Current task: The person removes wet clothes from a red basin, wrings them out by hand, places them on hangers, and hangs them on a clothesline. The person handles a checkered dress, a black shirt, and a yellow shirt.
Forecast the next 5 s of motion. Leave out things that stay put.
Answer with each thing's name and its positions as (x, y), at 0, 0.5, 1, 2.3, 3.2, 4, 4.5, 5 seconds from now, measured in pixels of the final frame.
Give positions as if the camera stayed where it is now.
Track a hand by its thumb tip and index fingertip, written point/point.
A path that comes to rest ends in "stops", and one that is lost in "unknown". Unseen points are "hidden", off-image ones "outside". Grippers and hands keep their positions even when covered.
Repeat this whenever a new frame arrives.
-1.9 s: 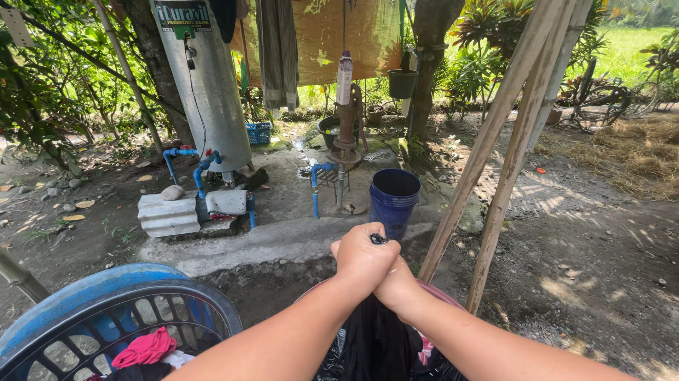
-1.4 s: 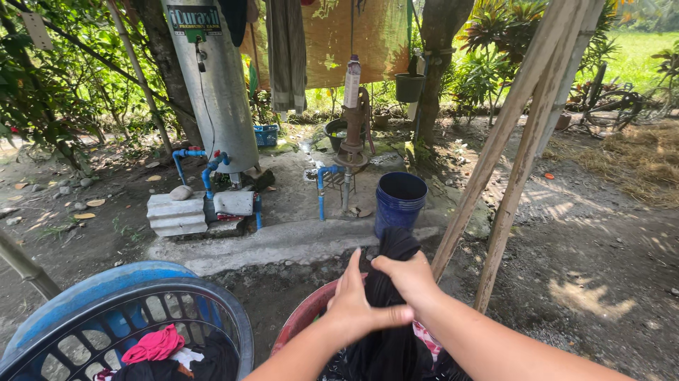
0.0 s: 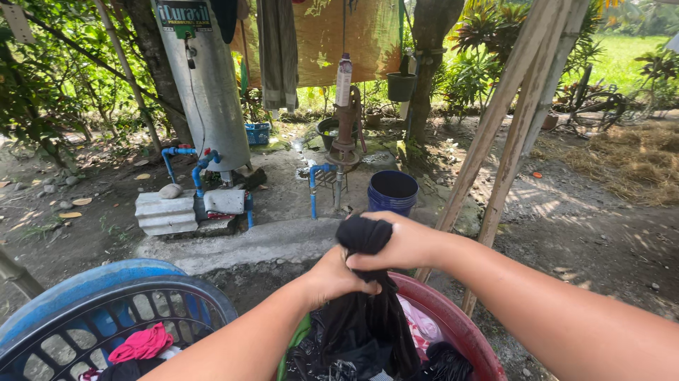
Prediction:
black shirt: (364, 302) (362, 249) (364, 244) (351, 243) (341, 247) (357, 197) (351, 218) (337, 213)
left hand: (376, 292)/(378, 261) (373, 227)/(373, 213) (377, 224)/(371, 208) (377, 243)/(368, 231) (346, 227)/(374, 239) (392, 206)/(389, 195) (373, 203)/(390, 205) (348, 192)/(368, 205)
right hand: (358, 266)/(350, 242) (367, 258)/(353, 220) (351, 266)/(349, 251) (376, 263)/(378, 230) (414, 258)/(394, 259) (444, 227)/(384, 232) (426, 229)/(422, 220) (367, 234)/(365, 222)

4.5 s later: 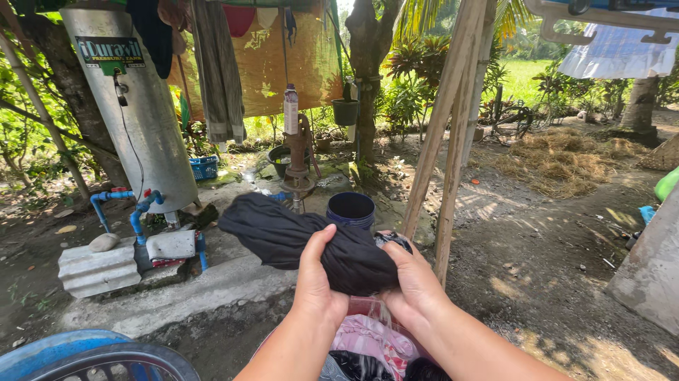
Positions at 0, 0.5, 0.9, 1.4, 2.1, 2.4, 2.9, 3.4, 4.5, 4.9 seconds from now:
black shirt: (310, 246) (295, 242) (303, 237) (342, 241) (366, 258) (365, 258) (325, 211) (304, 215) (313, 285) (326, 287)
left hand: (329, 228)/(347, 227) (304, 219)/(325, 229) (327, 242)/(337, 261) (349, 291)/(345, 295) (355, 307)/(337, 289) (352, 303)/(334, 286) (334, 241)/(323, 243) (295, 188)/(314, 197) (289, 245)/(327, 259) (282, 253)/(334, 274)
right hand: (384, 245)/(379, 237) (328, 260)/(324, 248) (308, 319)/(304, 308) (311, 360)/(307, 352) (321, 379)/(314, 358) (323, 375)/(315, 355) (328, 311)/(318, 304) (372, 239)/(364, 226) (334, 276)/(326, 274) (346, 259)/(340, 259)

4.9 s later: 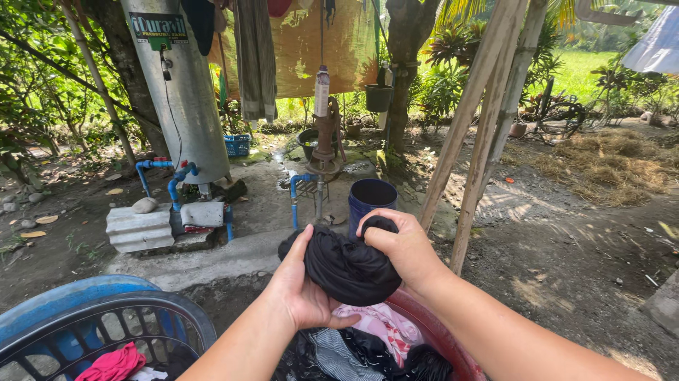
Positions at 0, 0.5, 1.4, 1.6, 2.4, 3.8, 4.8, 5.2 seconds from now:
black shirt: (345, 262) (348, 286) outside outside outside outside outside outside
left hand: (306, 225)/(354, 252) (295, 302)/(303, 343) outside/(206, 379) (72, 367)/(125, 359) outside outside outside outside
right hand: (367, 238)/(361, 237) (364, 233)/(357, 228) (257, 299)/(247, 288) (262, 328)/(236, 320) outside outside (296, 374)/(283, 373) (316, 364)/(295, 362)

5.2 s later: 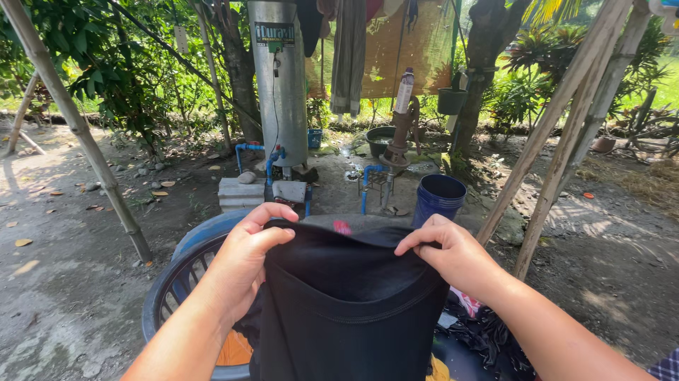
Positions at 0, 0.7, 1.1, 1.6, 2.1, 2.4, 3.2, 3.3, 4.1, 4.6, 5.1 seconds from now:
black shirt: (348, 312) (391, 318) (350, 325) (352, 325) (349, 310) (385, 307) (485, 200) (481, 196) (528, 174) (516, 181) (498, 183)
left hand: (287, 237)/(294, 224) (297, 316)/(327, 284) (262, 252)/(264, 231) (245, 264)/(275, 245) (239, 253)/(260, 222) (275, 253)/(278, 198) (507, 29)/(494, 17) (525, 20)/(511, 11) (568, 15)/(553, 26) (552, 36)/(539, 46) (538, 54)/(531, 63)
right hand: (418, 254)/(404, 251) (433, 247)/(421, 219) (409, 291)/(369, 278) (439, 288)/(401, 258) (454, 267)/(403, 246) (485, 261)/(443, 250) (603, 93)/(581, 106) (635, 45)/(614, 53) outside outside outside

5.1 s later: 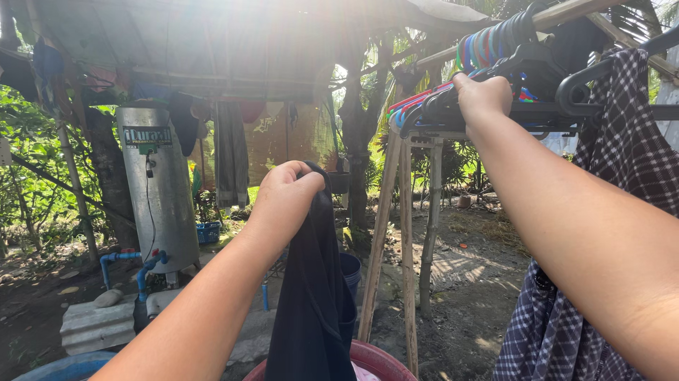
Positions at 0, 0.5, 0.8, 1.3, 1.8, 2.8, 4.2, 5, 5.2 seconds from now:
black shirt: (313, 296) (322, 290) (324, 286) (316, 289) (318, 290) (313, 299) (210, 332) outside outside
black plastic hanger: hidden hidden (486, 99) (477, 98) (484, 96) (483, 91) (341, 253) (296, 321) (292, 317)
left hand: (319, 181)/(321, 185) (322, 188)/(325, 193) (321, 188)/(324, 194) (320, 193)/(323, 199) (321, 197)/(325, 201) (314, 206)/(317, 212) (182, 161)/(188, 159) (113, 313)/(146, 254) (102, 334)/(140, 273)
right hand: (456, 81)/(466, 97) (467, 112)/(480, 126) (457, 114)/(447, 119) (459, 121)/(455, 126) (451, 110)/(444, 118) (452, 101)/(446, 103) (353, 315)/(329, 308) (314, 303)/(301, 313) (310, 339)/(299, 344)

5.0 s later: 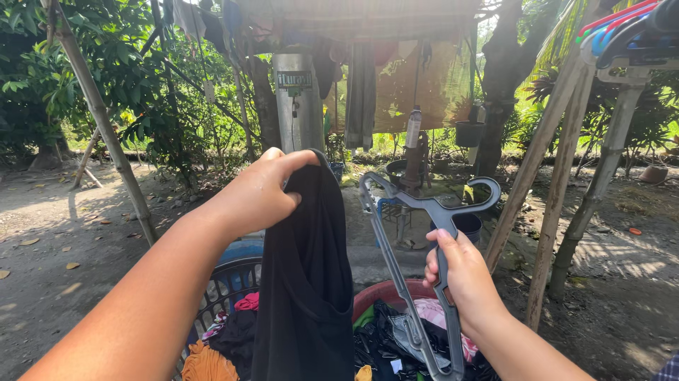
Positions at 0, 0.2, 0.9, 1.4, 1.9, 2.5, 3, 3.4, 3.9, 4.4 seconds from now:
black shirt: (306, 280) (301, 287) (313, 288) (302, 293) (302, 305) (274, 358) (270, 378) (264, 375) (269, 367) (263, 374)
black plastic hanger: (424, 243) (422, 237) (351, 280) (372, 213) (363, 221) (284, 266) (283, 284) (283, 278) (279, 273) (272, 279)
left hand: (294, 199)/(315, 161) (285, 215)/(307, 177) (289, 224)/(325, 194) (348, 210)/(347, 189) (334, 221)/(327, 201) (259, 272)/(251, 245) (259, 290)/(254, 270) (259, 284)/(252, 271) (251, 277)/(240, 254) (244, 282)/(232, 261)
right hand: (444, 231)/(430, 238) (438, 259)/(426, 262) (376, 290)/(375, 284) (400, 207)/(407, 202) (379, 331)/(383, 331) (405, 297)/(413, 301) (378, 281)/(381, 281) (353, 272)/(352, 271) (375, 282)/(366, 288) (361, 301)/(376, 294)

